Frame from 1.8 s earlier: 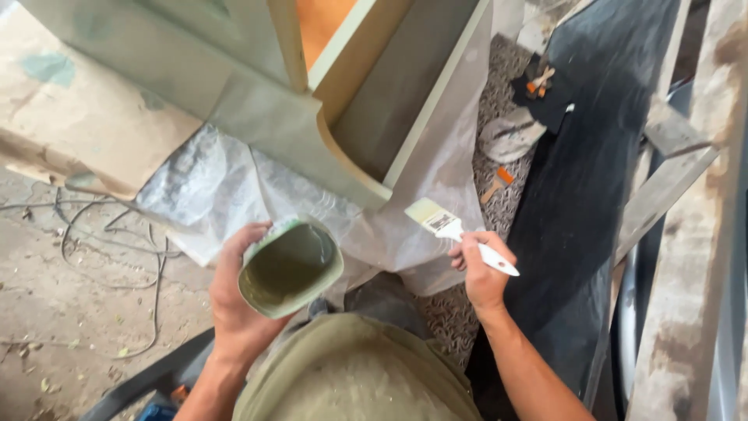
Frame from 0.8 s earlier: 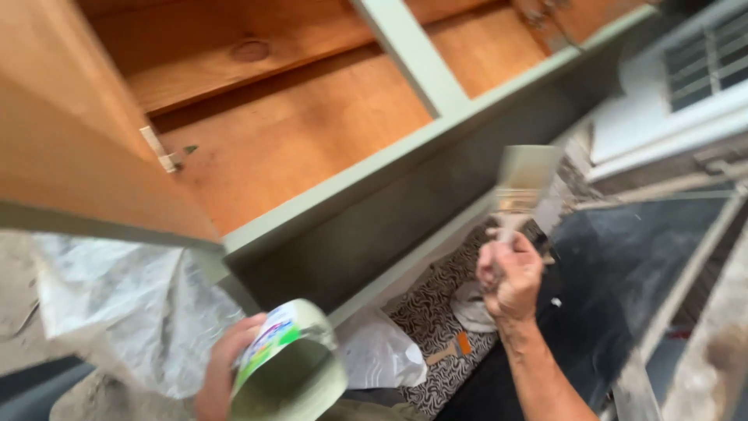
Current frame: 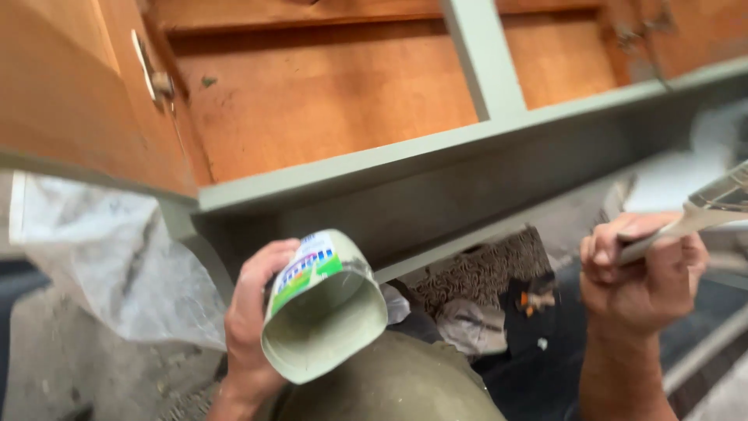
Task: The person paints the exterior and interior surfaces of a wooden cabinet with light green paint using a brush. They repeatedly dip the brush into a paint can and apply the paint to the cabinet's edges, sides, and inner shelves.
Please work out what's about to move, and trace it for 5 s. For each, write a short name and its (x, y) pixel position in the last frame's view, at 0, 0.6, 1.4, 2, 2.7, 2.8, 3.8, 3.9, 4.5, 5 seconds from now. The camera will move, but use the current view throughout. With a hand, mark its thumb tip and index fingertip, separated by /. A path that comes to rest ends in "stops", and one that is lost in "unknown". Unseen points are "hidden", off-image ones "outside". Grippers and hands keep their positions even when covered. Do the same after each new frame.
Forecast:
plastic paint container: (321, 306) (372, 270) (355, 238) (424, 216) (418, 216) (418, 217) (355, 251) (352, 255) (247, 348) (198, 381)
white-handled paintbrush: (695, 214) (561, 154) (511, 161) (506, 216) (509, 207) (502, 210) (460, 271) (455, 290) (420, 236) (319, 229)
left hand: (318, 298)/(288, 260) (372, 272)/(325, 253) (348, 253)/(305, 249) (418, 234)/(387, 221) (403, 235)/(372, 206) (400, 236)/(371, 205) (349, 273)/(318, 247) (343, 277)/(311, 250) (279, 361)/(187, 357) (230, 385)/(133, 396)
right hand: (659, 241)/(626, 235) (573, 166)/(562, 149) (601, 160)/(563, 136) (491, 228)/(489, 226) (489, 216)/(485, 223) (487, 218)/(481, 224) (509, 307)/(495, 302) (587, 357)/(490, 304) (459, 288)/(440, 247) (338, 247)/(331, 235)

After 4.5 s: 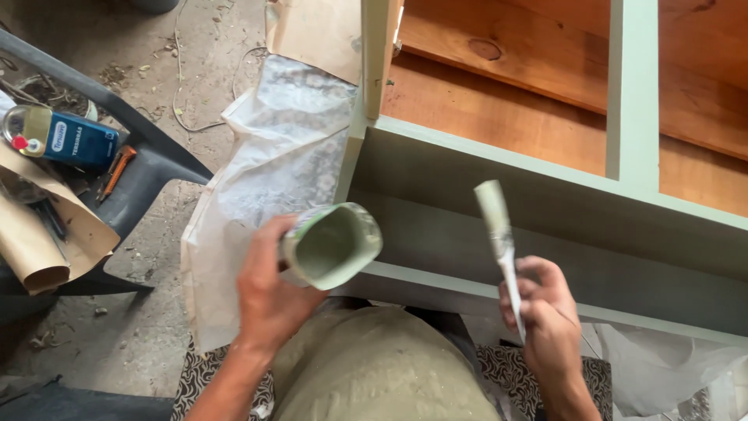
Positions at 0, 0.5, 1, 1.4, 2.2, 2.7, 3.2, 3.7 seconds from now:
plastic paint container: (331, 246) (286, 247) (277, 251) (272, 249) (270, 245) (286, 237) (279, 237) (275, 236)
white-handled paintbrush: (504, 251) (424, 197) (405, 200) (410, 221) (387, 195) (411, 186) (436, 207) (442, 230)
left hand: (343, 275)/(295, 220) (301, 269)/(249, 224) (292, 267)/(238, 225) (294, 266)/(239, 224) (301, 261)/(246, 221) (311, 256)/(257, 212) (311, 254)/(255, 210) (307, 259)/(248, 208)
right hand: (521, 316)/(519, 271) (432, 218)/(429, 209) (417, 222)/(410, 215) (425, 231)/(417, 233) (404, 203)/(383, 196) (436, 205)/(411, 184) (447, 230)/(446, 208) (453, 257)/(440, 236)

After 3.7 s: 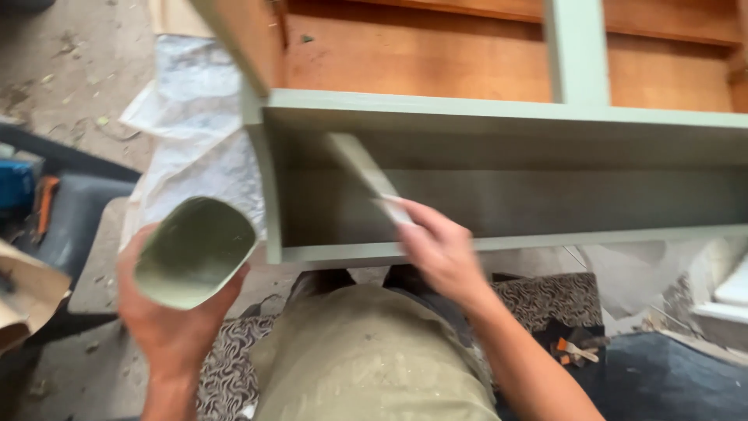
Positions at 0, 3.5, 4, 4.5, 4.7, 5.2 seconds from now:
plastic paint container: (194, 251) hidden (218, 191) (185, 244) (121, 287) (116, 292)
white-handled paintbrush: (386, 196) (672, 170) (672, 203) (424, 218) (344, 190) (376, 202)
right hand: (402, 224)/(387, 203) (668, 191)/(661, 185) (646, 219)/(648, 214) (443, 248)/(439, 222) (374, 214)/(365, 194) (403, 225)/(389, 212)

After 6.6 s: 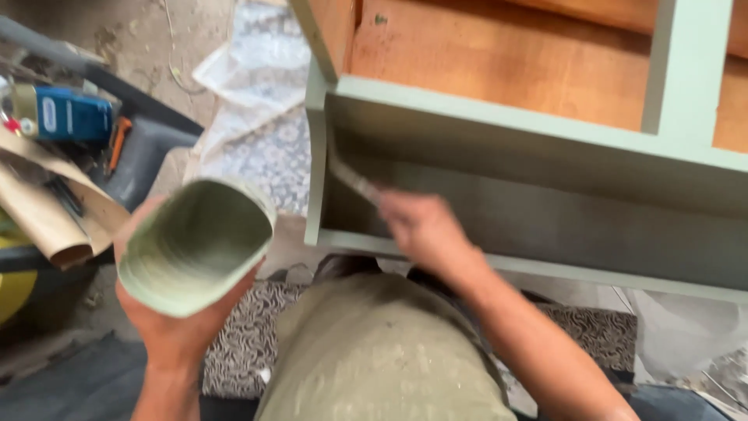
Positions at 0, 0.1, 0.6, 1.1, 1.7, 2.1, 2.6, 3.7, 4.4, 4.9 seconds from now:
plastic paint container: (195, 246) (192, 253) (197, 247) (197, 253) (202, 248) (193, 250) (202, 243) (217, 255) (235, 269) (216, 268)
white-handled paintbrush: (365, 189) (367, 206) (356, 221) (384, 180) (376, 182) (359, 197) (374, 168) (352, 216) (354, 208) (382, 212)
left hand: (254, 254)/(150, 199) (254, 257)/(151, 200) (256, 260)/(150, 208) (257, 266)/(151, 218) (259, 262)/(162, 207) (254, 271)/(138, 217) (261, 261)/(163, 204) (276, 269)/(177, 224) (293, 268)/(202, 229) (273, 269)/(191, 233)
right hand: (398, 212)/(386, 208) (399, 223)/(382, 207) (388, 239)/(372, 218) (400, 201)/(385, 188) (395, 199)/(385, 202) (377, 201)/(378, 215) (390, 187)/(398, 199) (380, 214)/(377, 223) (384, 209)/(359, 210) (423, 215)/(393, 223)

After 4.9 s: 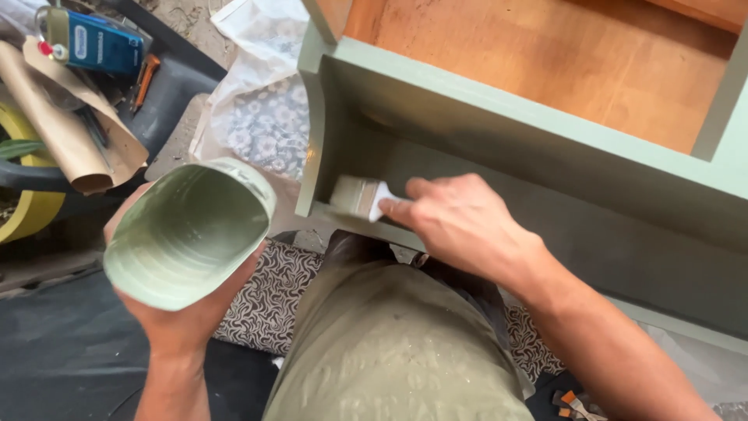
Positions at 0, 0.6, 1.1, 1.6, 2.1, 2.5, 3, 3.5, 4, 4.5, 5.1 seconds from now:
plastic paint container: (189, 234) (174, 245) (183, 238) (180, 241) (189, 238) (197, 232) (191, 222) (155, 218) (145, 216) (143, 216) (152, 218)
white-handled paintbrush: (376, 201) (381, 187) (365, 190) (351, 186) (373, 149) (359, 139) (367, 125) (424, 240) (346, 168) (337, 145) (298, 203)
left hand: (251, 243)/(166, 195) (242, 254)/(143, 205) (248, 254)/(138, 200) (246, 261)/(137, 206) (252, 254)/(140, 193) (259, 250)/(151, 190) (248, 242)/(137, 182) (210, 238)/(98, 183) (190, 235)/(89, 183) (190, 232)/(88, 181) (194, 237)/(97, 188)
right hand: (418, 212)/(387, 215) (415, 207)/(395, 211) (411, 199)/(381, 201) (395, 192)/(358, 196) (409, 174)/(385, 160) (407, 159)/(384, 153) (416, 146)/(390, 137) (451, 341)/(420, 280) (345, 190)/(334, 184) (340, 159)/(336, 157) (309, 213)/(299, 202)

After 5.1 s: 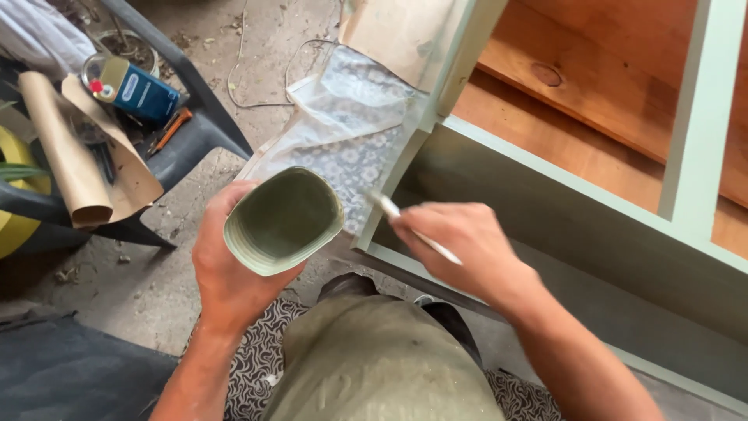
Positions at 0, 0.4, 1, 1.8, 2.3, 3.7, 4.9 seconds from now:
plastic paint container: (284, 221) (317, 223) (434, 243) (486, 249) (489, 241) (291, 214) (403, 224)
white-handled paintbrush: (403, 222) (456, 193) (633, 341) (568, 278) (648, 305) (442, 221) (535, 271)
left hand: (310, 243)/(251, 189) (333, 249)/(283, 186) (410, 256)/(405, 201) (453, 263)/(461, 209) (453, 259)/(464, 206) (337, 245)/(284, 165) (431, 259)/(383, 184)
right hand: (412, 231)/(404, 222) (468, 215)/(462, 218) (724, 378)/(701, 346) (541, 282)/(535, 270) (631, 319)/(627, 307) (452, 233)/(445, 234) (552, 284)/(541, 284)

